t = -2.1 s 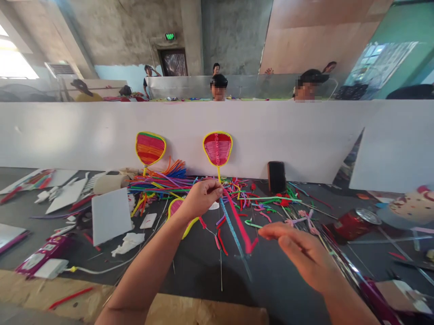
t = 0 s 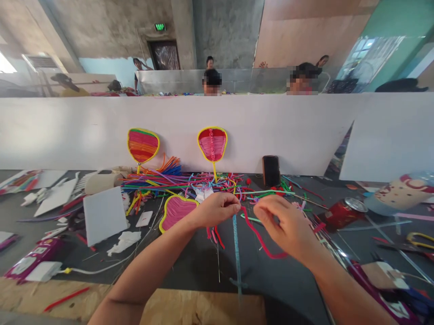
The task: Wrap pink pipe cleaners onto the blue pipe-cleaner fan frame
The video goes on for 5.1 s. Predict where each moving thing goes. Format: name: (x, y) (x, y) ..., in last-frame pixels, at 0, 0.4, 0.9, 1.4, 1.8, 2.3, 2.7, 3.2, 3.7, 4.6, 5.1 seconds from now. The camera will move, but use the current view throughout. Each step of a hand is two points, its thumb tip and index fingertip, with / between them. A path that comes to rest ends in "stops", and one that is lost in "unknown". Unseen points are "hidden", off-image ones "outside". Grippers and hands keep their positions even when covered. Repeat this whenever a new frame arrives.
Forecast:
pink pipe cleaner: (263, 246) (272, 251) (274, 251) (276, 248) (303, 224) (301, 217) (303, 222) (306, 231) (300, 216) (265, 227) (260, 233)
left hand: (240, 209)/(238, 215) (244, 207)/(240, 217) (243, 208)/(240, 215) (241, 204)/(237, 212) (244, 205)/(233, 212) (242, 206)/(239, 213) (241, 206)/(239, 213) (242, 206)/(238, 213) (241, 211)/(243, 203) (237, 204)/(236, 207) (237, 204)/(236, 204)
right hand: (254, 212)/(251, 215) (248, 212)/(253, 225) (249, 213)/(245, 215) (249, 208)/(243, 208) (247, 212)/(243, 213) (250, 210)/(246, 213) (249, 209)/(244, 213) (249, 209)/(247, 216) (250, 207)/(243, 209) (259, 207)/(251, 200) (262, 230)/(257, 229)

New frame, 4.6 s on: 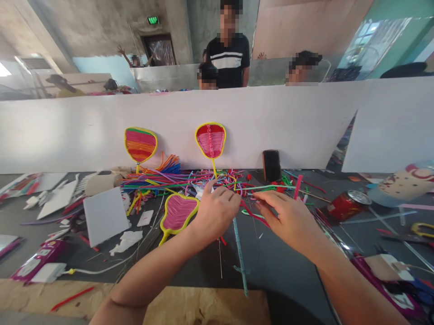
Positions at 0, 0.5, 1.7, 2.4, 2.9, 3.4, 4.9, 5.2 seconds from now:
pink pipe cleaner: (266, 224) (261, 229) (264, 236) (268, 233) (252, 239) (263, 241) (259, 227) (260, 229)
left hand: (236, 201)/(236, 204) (237, 201)/(236, 201) (229, 201)/(228, 204) (230, 202)/(230, 204) (228, 203)/(230, 204) (228, 204)/(230, 205) (236, 210)/(238, 209) (237, 209)/(237, 204)
right hand: (259, 204)/(251, 197) (263, 227)/(258, 225) (292, 215)/(279, 196) (270, 210)/(262, 200) (255, 258)/(242, 250) (262, 225)/(259, 207) (255, 213)/(250, 225) (259, 221)/(257, 230)

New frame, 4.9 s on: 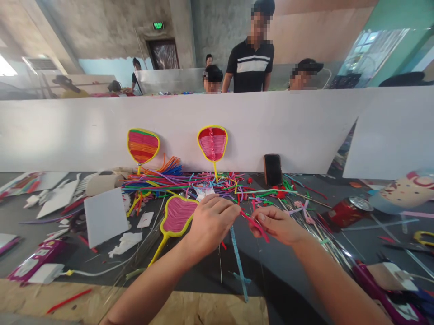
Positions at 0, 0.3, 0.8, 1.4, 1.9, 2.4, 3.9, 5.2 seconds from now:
pink pipe cleaner: (261, 231) (262, 233) (248, 232) (293, 177) (297, 235) (302, 251) (269, 226) (253, 229)
left hand: (238, 213)/(240, 212) (239, 212)/(239, 207) (237, 215)/(240, 214) (230, 212)/(236, 214) (229, 209)/(234, 212) (226, 210)/(238, 208) (227, 212)/(239, 211) (228, 214)/(236, 216)
right hand: (257, 216)/(251, 229) (261, 225)/(259, 234) (247, 228)/(249, 235) (250, 193)/(255, 198) (248, 233)/(239, 231) (261, 245)/(242, 229) (280, 238)/(272, 229) (267, 218)/(260, 216)

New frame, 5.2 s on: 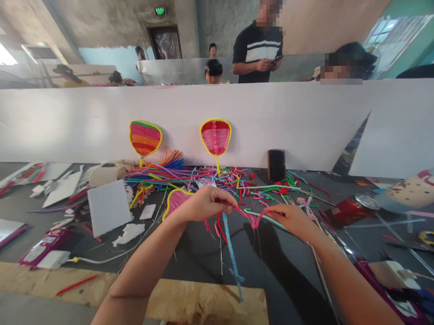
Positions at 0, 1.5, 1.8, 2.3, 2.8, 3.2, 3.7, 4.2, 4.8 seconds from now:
pink pipe cleaner: (254, 224) (259, 205) (260, 206) (304, 236) (306, 237) (257, 239) (230, 237) (228, 245) (235, 235)
blue pipe-cleaner fan frame: (232, 255) (239, 255) (240, 255) (239, 254) (240, 256) (237, 255) (240, 260) (235, 258) (237, 254)
left hand: (230, 209)/(238, 210) (246, 211)/(251, 213) (247, 211)/(251, 215) (245, 208)/(246, 213) (250, 211)/(251, 213) (241, 203)/(241, 212) (239, 204)/(241, 212) (231, 205)/(234, 212) (234, 203)/(233, 210)
right hand: (268, 213)/(261, 211) (262, 200)/(261, 208) (263, 201)/(262, 209) (260, 235)/(250, 225) (260, 236)/(252, 225) (266, 253)/(253, 236) (248, 253)/(231, 245) (237, 241)/(227, 241) (271, 226)/(265, 205)

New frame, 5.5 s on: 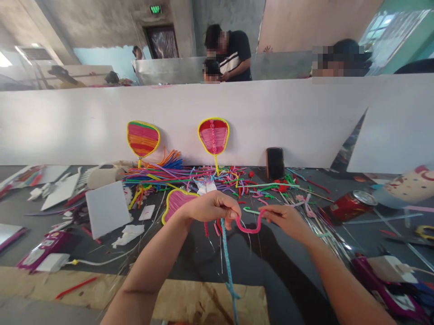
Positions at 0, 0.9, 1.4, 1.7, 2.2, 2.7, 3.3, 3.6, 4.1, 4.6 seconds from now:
pink pipe cleaner: (252, 231) (257, 201) (255, 160) (272, 173) (231, 225) (252, 224) (242, 221) (241, 207) (230, 211) (228, 224)
blue pipe-cleaner fan frame: (229, 266) (234, 248) (239, 228) (240, 228) (240, 224) (237, 212) (252, 202) (260, 197) (247, 189) (250, 198)
left hand: (241, 216)/(237, 223) (235, 207)/(235, 212) (233, 199)/(235, 205) (237, 198)/(237, 207) (232, 191)/(231, 203) (230, 184)/(237, 188) (234, 187)/(235, 195) (219, 174)/(220, 181) (222, 176)/(224, 181) (241, 196)/(243, 200)
right hand: (264, 211)/(258, 211) (259, 220)/(248, 229) (243, 192)/(242, 198) (243, 191)/(241, 194) (241, 201)/(236, 201) (244, 199)/(240, 196) (240, 210)/(235, 211) (244, 224)/(241, 220) (247, 194)/(244, 215) (239, 197)/(244, 221)

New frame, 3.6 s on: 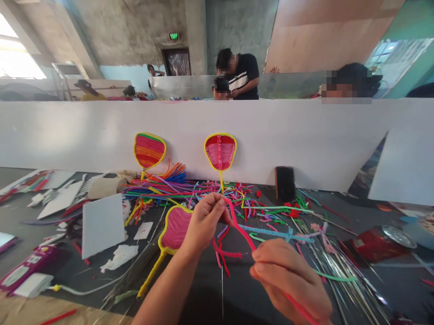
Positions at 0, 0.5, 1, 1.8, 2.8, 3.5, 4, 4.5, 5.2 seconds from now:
pink pipe cleaner: (252, 246) (238, 246) (235, 266) (199, 249) (212, 246) (232, 252) (234, 251) (236, 237) (251, 240)
blue pipe-cleaner fan frame: (275, 233) (259, 220) (262, 232) (268, 256) (267, 283) (262, 296) (261, 294) (262, 288) (265, 273)
left hand: (227, 199)/(227, 206) (229, 202)/(232, 207) (251, 230)/(253, 234) (234, 217)/(235, 223) (245, 222)/(246, 223) (252, 230)/(245, 226) (250, 228)/(243, 223) unknown
right hand: (255, 269)/(254, 269) (259, 226)/(254, 251) (249, 230)/(255, 260) (291, 223)/(283, 221) (256, 239)/(247, 249) (233, 266)/(227, 259) (241, 279)/(229, 271) (245, 256)/(231, 243) (262, 240)/(252, 234)

